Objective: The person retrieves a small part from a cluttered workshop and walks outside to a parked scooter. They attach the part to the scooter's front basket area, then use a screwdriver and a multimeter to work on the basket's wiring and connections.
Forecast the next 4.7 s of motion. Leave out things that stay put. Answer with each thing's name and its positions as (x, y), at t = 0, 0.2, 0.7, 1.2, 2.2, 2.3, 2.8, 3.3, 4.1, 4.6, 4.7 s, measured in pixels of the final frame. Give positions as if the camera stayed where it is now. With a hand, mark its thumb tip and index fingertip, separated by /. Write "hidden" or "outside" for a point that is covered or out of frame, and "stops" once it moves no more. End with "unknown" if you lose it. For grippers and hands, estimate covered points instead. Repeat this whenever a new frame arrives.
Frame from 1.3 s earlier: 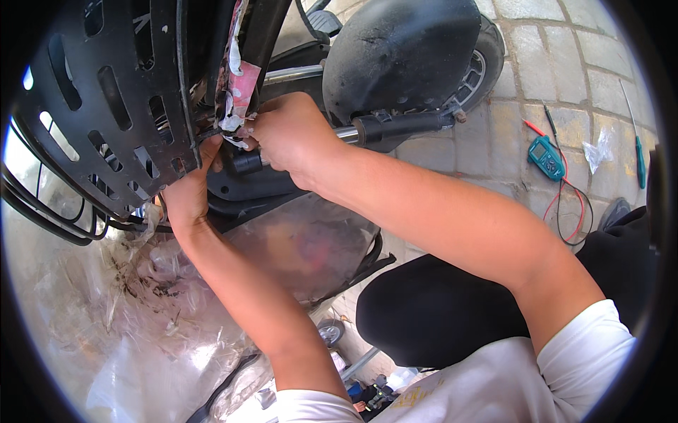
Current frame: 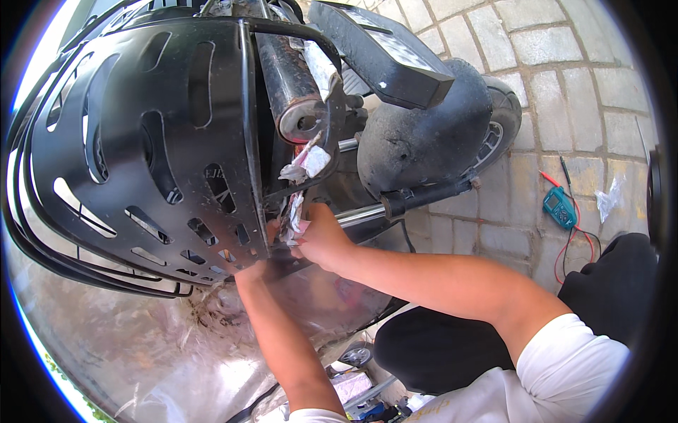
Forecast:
left hand: (258, 226)/(244, 219) (269, 223)/(255, 221) (237, 229)/(241, 235) (241, 236)/(248, 233) (256, 229)/(267, 229) (255, 226)/(263, 226) (269, 208)/(265, 208) (274, 204)/(269, 201) (279, 203)/(271, 206) (275, 203)/(262, 200) (274, 203)/(260, 198)
right hand: (281, 220)/(279, 225) (277, 219)/(277, 228) (277, 209)/(272, 228) (277, 210)/(273, 227) (276, 216)/(272, 225) (279, 215)/(277, 223) (290, 211)/(291, 197) (289, 205)/(287, 189) (282, 203)/(289, 178) (282, 202)/(285, 167) (282, 204)/(281, 167)

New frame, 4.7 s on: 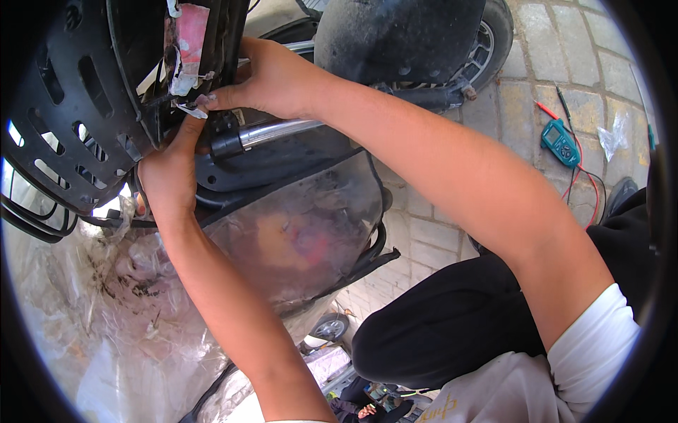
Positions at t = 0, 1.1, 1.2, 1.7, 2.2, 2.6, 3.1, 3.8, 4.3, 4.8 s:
teal multimeter with test leads: (560, 144) (560, 144) (560, 144) (561, 144) (483, 111) (459, 137) (469, 116) (472, 157) (508, 369) (72, 223)
left hand: (199, 108)/(185, 110) (190, 121)/(186, 126) (196, 143)/(171, 146) (511, 287)/(523, 248) (479, 146)/(456, 113) (472, 165)/(458, 116) (474, 132)/(455, 105) (446, 115)/(447, 103) (436, 220)/(483, 136) unknown
right hand: (207, 104)/(214, 65) (260, 128)/(265, 87) (312, 164)/(320, 139) (562, 127)/(571, 117) (473, 113)/(502, 103) unknown

